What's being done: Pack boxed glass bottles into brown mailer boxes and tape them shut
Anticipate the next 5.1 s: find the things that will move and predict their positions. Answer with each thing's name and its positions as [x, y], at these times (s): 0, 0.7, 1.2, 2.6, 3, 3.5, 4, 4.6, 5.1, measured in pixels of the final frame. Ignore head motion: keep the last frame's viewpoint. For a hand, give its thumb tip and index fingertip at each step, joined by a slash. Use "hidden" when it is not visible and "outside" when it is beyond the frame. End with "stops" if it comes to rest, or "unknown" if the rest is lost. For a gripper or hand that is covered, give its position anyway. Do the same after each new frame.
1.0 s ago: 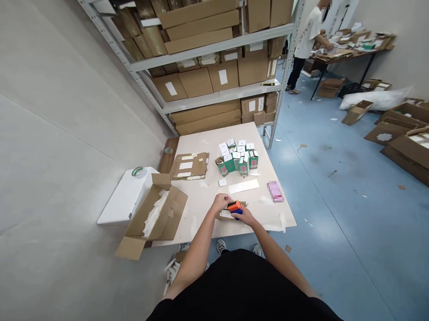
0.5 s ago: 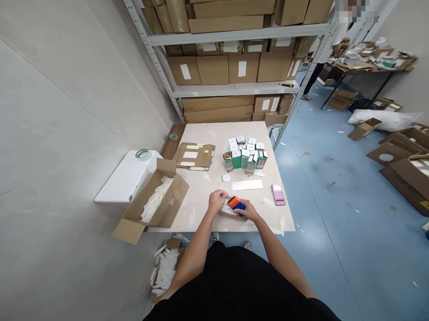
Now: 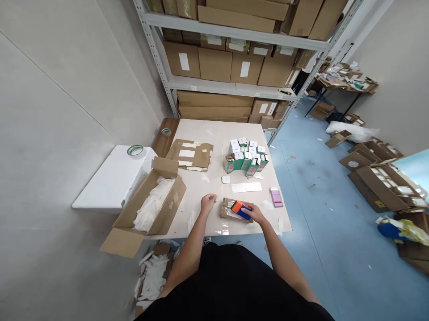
orange and blue tape dispenser: [241, 210] [239, 211] [239, 210] [227, 208] [229, 207] [253, 206] [261, 208] [260, 210] [257, 212]
left hand: [217, 196]/[217, 198] [222, 203]/[221, 208] unknown
right hand: [241, 209]/[241, 209] [238, 208]/[245, 212] [238, 208]/[244, 212] [226, 208]/[231, 206] [227, 206]/[235, 205] [250, 206]/[258, 205] [260, 207]/[266, 206] [257, 209]/[265, 210] [256, 209]/[263, 213]

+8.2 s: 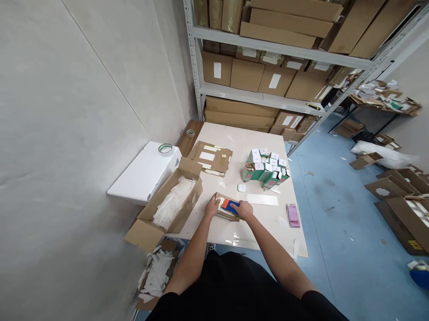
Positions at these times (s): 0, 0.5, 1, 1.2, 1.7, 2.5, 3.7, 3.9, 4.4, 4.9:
orange and blue tape dispenser: [231, 206] [246, 211] [256, 214] [263, 219] [276, 223] [252, 213] [252, 211] [256, 212] [269, 218] [276, 222]
small brown mailer box: [227, 208] [242, 214] [249, 216] [248, 217] [249, 216] [233, 208] [244, 215] stops
left hand: [220, 198]/[218, 194] [234, 206]/[232, 201] [240, 208]/[237, 203] [240, 208]/[237, 203] [240, 208]/[237, 203] [223, 200]/[218, 198] [243, 204]/[241, 202] stops
right hand: [231, 204]/[238, 207] [247, 210]/[253, 211] [257, 214]/[264, 217] [263, 217]/[270, 219] [278, 222]/[286, 226] [254, 212]/[260, 217] [253, 211]/[260, 211] [257, 213]/[264, 213] [270, 216]/[276, 219] [276, 221]/[283, 224]

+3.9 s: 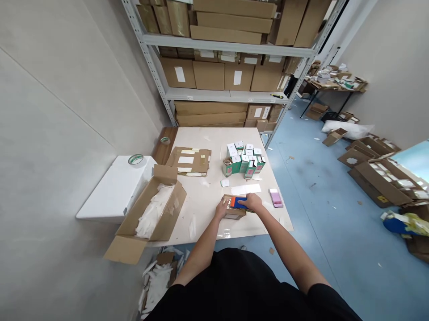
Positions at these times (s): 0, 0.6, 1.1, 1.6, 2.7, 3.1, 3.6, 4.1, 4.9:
orange and blue tape dispenser: [239, 202] [251, 204] [259, 207] [257, 210] [261, 210] stops
small brown mailer box: [233, 208] [233, 207] [232, 206] [231, 207] [233, 206] [223, 190] [219, 188] stops
left hand: [229, 198]/[227, 197] [227, 198]/[226, 197] [227, 198]/[225, 197] [226, 197]/[224, 197] [226, 200]/[224, 195] [215, 200]/[216, 194] [225, 195]/[225, 189] [243, 188]/[242, 184] [244, 179]/[244, 181]
right hand: [239, 202]/[246, 202] [250, 203]/[258, 204] [258, 206]/[265, 207] [257, 210]/[260, 210] [242, 194]/[242, 202] [233, 196]/[233, 195] [240, 191]/[241, 184] [249, 193]/[248, 187] [253, 184]/[251, 181]

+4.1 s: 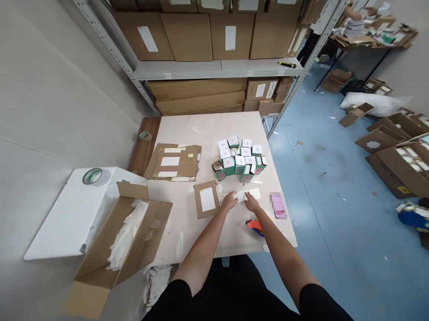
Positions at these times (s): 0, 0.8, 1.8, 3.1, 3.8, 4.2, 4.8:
white shipping label: [241, 196] [242, 197] [239, 196] [233, 190] [234, 191] [234, 192] [236, 194]
left hand: [238, 199]/[237, 192] [239, 191]/[238, 191] [248, 184]/[246, 185] [230, 196]/[226, 193] [229, 195]/[226, 192] [228, 196]/[225, 193] [231, 199]/[228, 195]
right hand: [245, 203]/[245, 194] [250, 194]/[248, 189] [293, 195]/[291, 197] [253, 200]/[249, 196] [253, 204]/[251, 203] [253, 205]/[251, 204] [255, 207]/[253, 208]

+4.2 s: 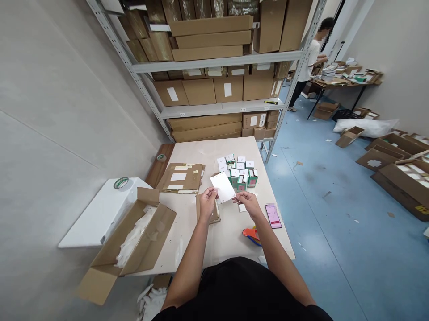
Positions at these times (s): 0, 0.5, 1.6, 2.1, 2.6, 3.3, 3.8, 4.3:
white shipping label: [223, 187] [224, 189] [229, 193] [233, 202] [235, 203] [237, 202] [222, 200] [188, 216]
label backing paper: hidden hidden hidden hidden hidden hidden [240, 190] [198, 213]
left hand: [217, 189]/[217, 189] [219, 191]/[218, 191] [224, 195]/[220, 187] [238, 204]/[239, 202] [239, 206]/[242, 205] [232, 201]/[236, 198] [214, 198]/[215, 203] [184, 216]/[188, 221]
right hand: [236, 195]/[236, 197] [237, 197]/[237, 200] [239, 201]/[238, 204] [238, 202]/[236, 204] [239, 203]/[239, 206] [239, 205]/[240, 208] [238, 202]/[238, 205] [199, 211]/[202, 213]

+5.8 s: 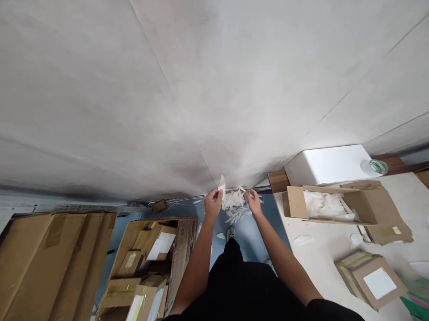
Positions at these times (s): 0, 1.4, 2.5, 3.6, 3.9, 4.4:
small brown mailer box: [371, 281] [371, 281] [371, 281] [356, 241] [377, 250] [428, 283]
white shipping label: [222, 190] [425, 281] [367, 257] hidden hidden hidden
left hand: [221, 190]/[223, 191] [408, 279]/[396, 271] [356, 254]/[357, 253] unknown
right hand: [246, 193]/[246, 190] outside/[411, 290] [363, 265]/[367, 269] [357, 256]/[358, 252] [373, 267]/[376, 262] [427, 312]/outside

